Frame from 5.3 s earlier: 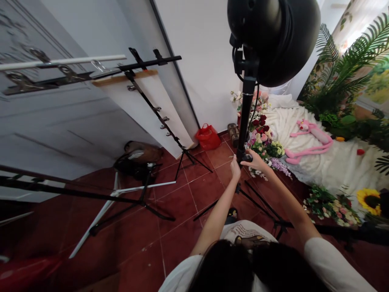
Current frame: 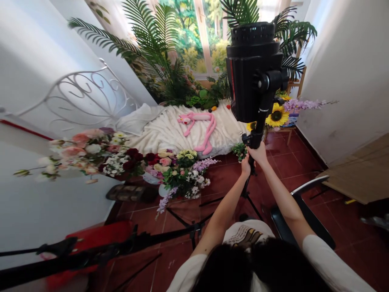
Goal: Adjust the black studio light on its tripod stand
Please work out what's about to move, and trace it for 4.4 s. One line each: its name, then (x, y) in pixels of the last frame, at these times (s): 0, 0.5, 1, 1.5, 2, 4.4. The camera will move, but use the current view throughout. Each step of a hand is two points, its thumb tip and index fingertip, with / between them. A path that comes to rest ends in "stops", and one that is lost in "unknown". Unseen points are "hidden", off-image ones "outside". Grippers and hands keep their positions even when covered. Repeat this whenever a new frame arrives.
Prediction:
black dome reflector studio light on tripod stand: (52, 266) (52, 266) (52, 266) (52, 266) (52, 266) outside
right hand: (244, 144)/(249, 150) (253, 174)/(259, 173) (255, 174)/(257, 175) (256, 170)/(257, 179) (254, 176)/(258, 177) (137, 229)/(139, 224)

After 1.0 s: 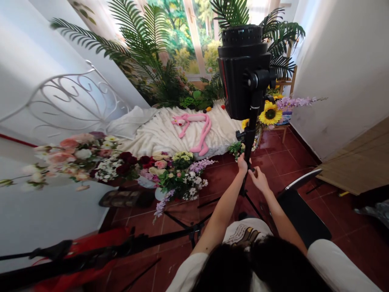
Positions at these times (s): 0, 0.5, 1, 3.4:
black dome reflector studio light on tripod stand: (49, 271) (49, 271) (49, 271) outside
right hand: (251, 171)/(253, 172) (252, 166)/(253, 175) (250, 173)/(254, 173) (135, 231)/(137, 225)

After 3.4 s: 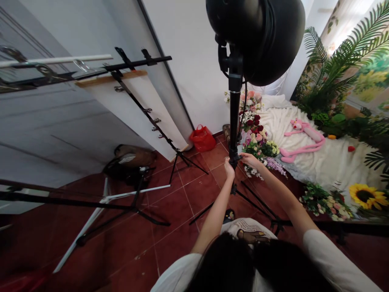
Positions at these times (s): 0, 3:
black dome reflector studio light on tripod stand: (235, 85) (239, 140)
left hand: (226, 156)/(232, 160) (236, 184)/(239, 185)
right hand: (238, 158)/(241, 157) (264, 186)/(264, 188)

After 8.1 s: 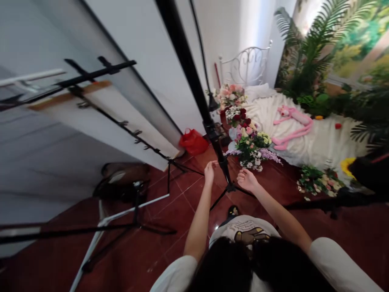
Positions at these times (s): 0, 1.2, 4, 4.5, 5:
black dome reflector studio light on tripod stand: (191, 73) (202, 65) (193, 82) (192, 84) (249, 145)
left hand: (210, 160)/(217, 163) (210, 149)/(222, 155) (215, 154)/(220, 158) (217, 163)/(223, 163) (265, 183)/(265, 189)
right hand: (241, 168)/(244, 171) (229, 157)/(227, 154) unknown

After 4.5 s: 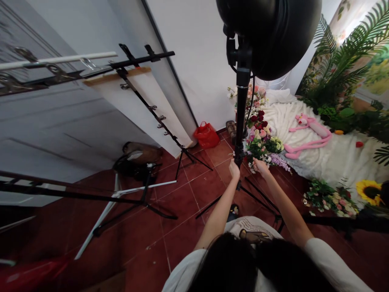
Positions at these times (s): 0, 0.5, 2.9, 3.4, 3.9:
black dome reflector studio light on tripod stand: (243, 81) (287, 147) stops
left hand: (232, 159)/(237, 161) (275, 189)/(275, 194) (360, 208)/(358, 223) (359, 210)/(360, 224) (364, 211)/(361, 224)
right hand: (250, 156)/(254, 163) (294, 197)/(294, 206) outside outside (352, 229)/(333, 235)

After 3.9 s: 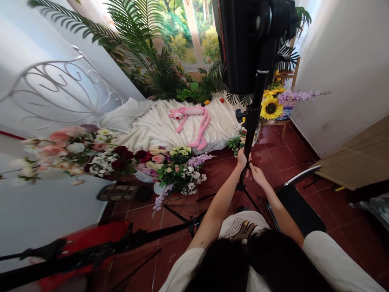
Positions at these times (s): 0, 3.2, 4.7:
left hand: (244, 144)/(248, 153) (139, 233)/(131, 236) (128, 236)/(126, 233)
right hand: (248, 162)/(249, 174) (137, 232)/(123, 232) (78, 272)/(76, 256)

